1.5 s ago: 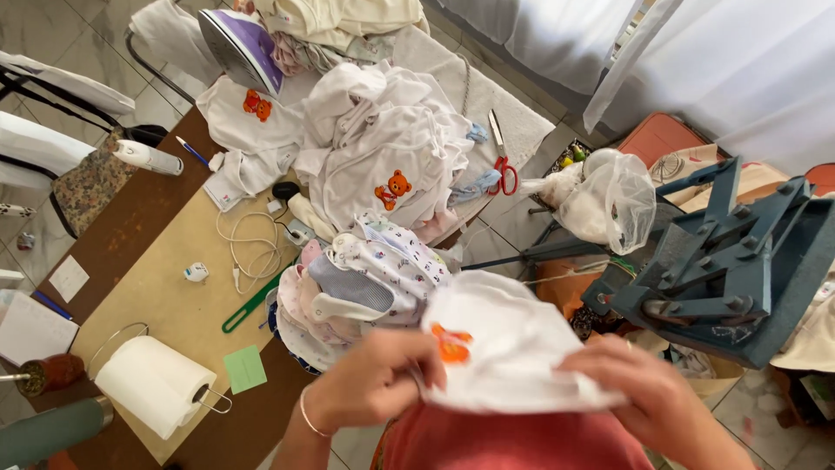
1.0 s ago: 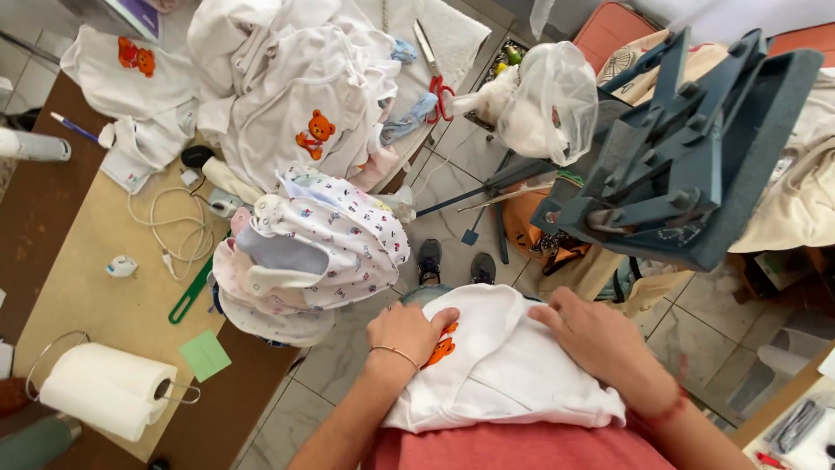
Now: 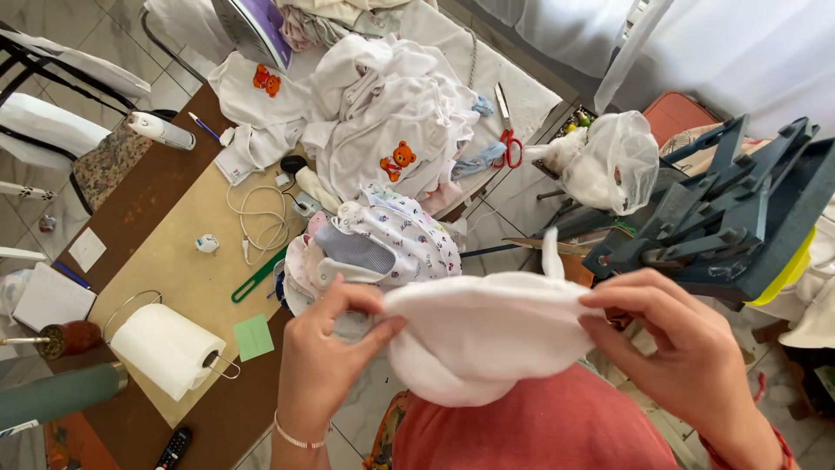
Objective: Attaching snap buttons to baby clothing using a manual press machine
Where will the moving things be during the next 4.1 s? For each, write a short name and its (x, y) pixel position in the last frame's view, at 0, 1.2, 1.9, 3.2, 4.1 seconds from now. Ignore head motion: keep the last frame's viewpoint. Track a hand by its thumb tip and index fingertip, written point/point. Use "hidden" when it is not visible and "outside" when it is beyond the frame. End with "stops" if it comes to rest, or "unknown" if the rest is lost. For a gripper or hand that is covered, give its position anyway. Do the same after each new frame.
white baby bib with orange teddy bear: (485, 333) (592, 460) (607, 383) (590, 341) (651, 327)
left hand: (395, 323)/(377, 317) (559, 395)/(572, 405) (602, 352)/(604, 330) (565, 355)/(547, 355) (683, 360)/(673, 353)
right hand: (590, 321)/(587, 308) (653, 441)/(586, 414) (627, 370)/(646, 371) (684, 373)/(694, 372) (692, 376)/(723, 361)

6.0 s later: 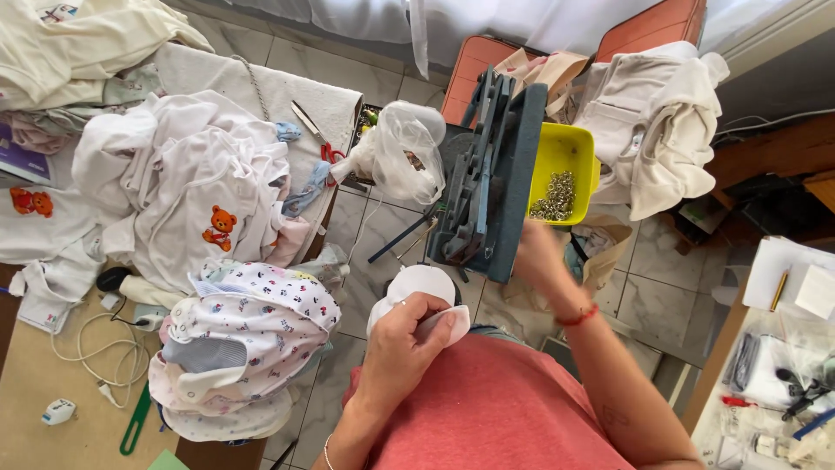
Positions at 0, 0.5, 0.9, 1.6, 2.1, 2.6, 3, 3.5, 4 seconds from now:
white baby bib with orange teddy bear: (423, 298) (424, 297) (416, 302) (397, 309) (398, 311) (405, 304) (426, 299) (417, 304) (406, 251)
left hand: (450, 318)/(442, 316) (453, 317)/(449, 313) (444, 315)/(442, 313) (426, 315)/(427, 312) (426, 315)/(427, 313) (430, 318)/(432, 313) (444, 325)/(431, 313) (452, 304)/(450, 306) (428, 248)/(430, 253)
right hand: (494, 237)/(491, 239) (539, 206)/(537, 199) (512, 221)/(509, 212) (455, 233)/(448, 233) (461, 237)/(455, 236) (444, 304)/(435, 293) (449, 315)/(440, 298) (461, 303)/(456, 297) (492, 263)/(481, 252)

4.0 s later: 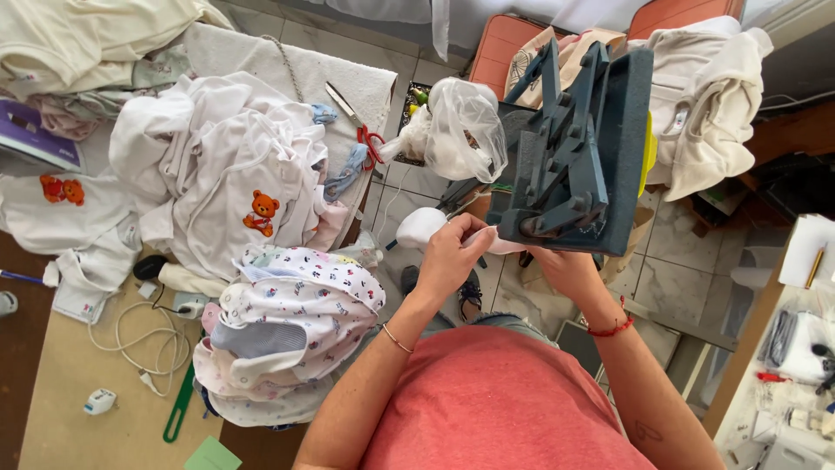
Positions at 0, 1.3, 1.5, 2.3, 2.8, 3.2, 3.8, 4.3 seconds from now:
white baby bib with orange teddy bear: (457, 235) (453, 207) (457, 213) (469, 260) (460, 271) stops
left hand: (491, 231)/(490, 236) (485, 228)/(483, 227) (501, 251)/(496, 240) (511, 282)/(508, 278) stops
right hand: (540, 247)/(528, 236) (529, 250)/(516, 232) (506, 248)/(515, 249) (577, 127)/(583, 132) (525, 218)/(523, 209) (571, 193)/(572, 180) (593, 187)/(593, 181) (610, 173)/(608, 161)

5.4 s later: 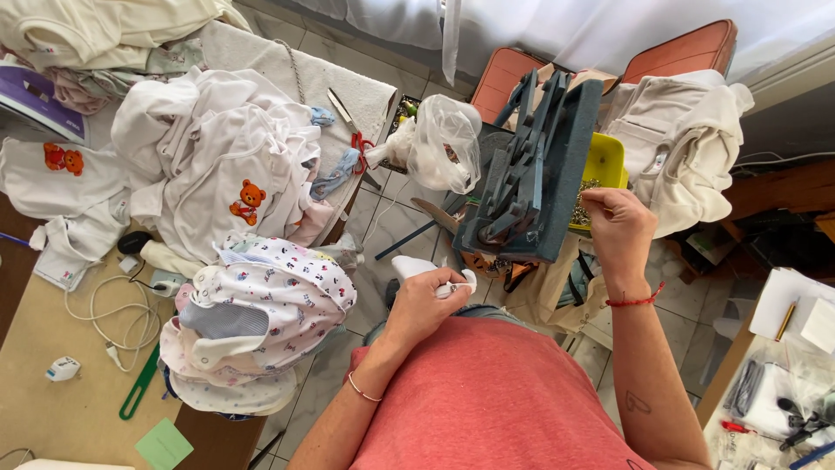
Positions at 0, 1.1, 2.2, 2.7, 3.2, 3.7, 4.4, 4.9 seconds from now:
white baby bib with orange teddy bear: (425, 274) (421, 273) (459, 253) (431, 246) (414, 221) (432, 240) (589, 311) (582, 313)
left hand: (467, 292)/(467, 288) (461, 288)/(462, 283) (458, 239)/(459, 238) (451, 230)/(451, 232) (446, 230)/(449, 234) (440, 274)/(444, 242) (524, 307)/(526, 300) (525, 293)/(529, 291)
right hand: (585, 200)/(583, 192) (493, 215)/(487, 209) (500, 247)/(492, 233) (502, 251)/(507, 238) (494, 246)/(490, 234) (489, 261)/(489, 244) (666, 310)/(678, 302) (667, 300)/(679, 278)

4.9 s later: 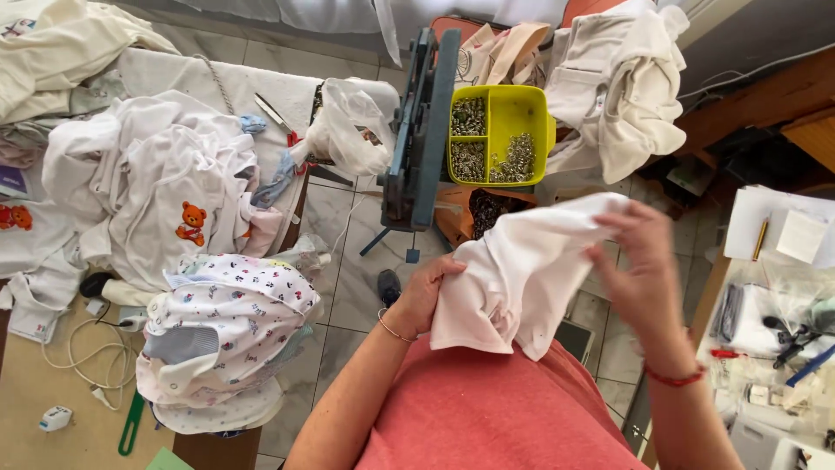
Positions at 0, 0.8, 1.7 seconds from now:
white baby bib with orange teddy bear: (515, 277) (440, 299) (393, 293)
left hand: (463, 267)/(470, 264) (443, 309)/(434, 259) (403, 295)/(394, 273)
right hand: (587, 248)/(594, 223) (468, 177)/(468, 164) (397, 221)/(400, 211)

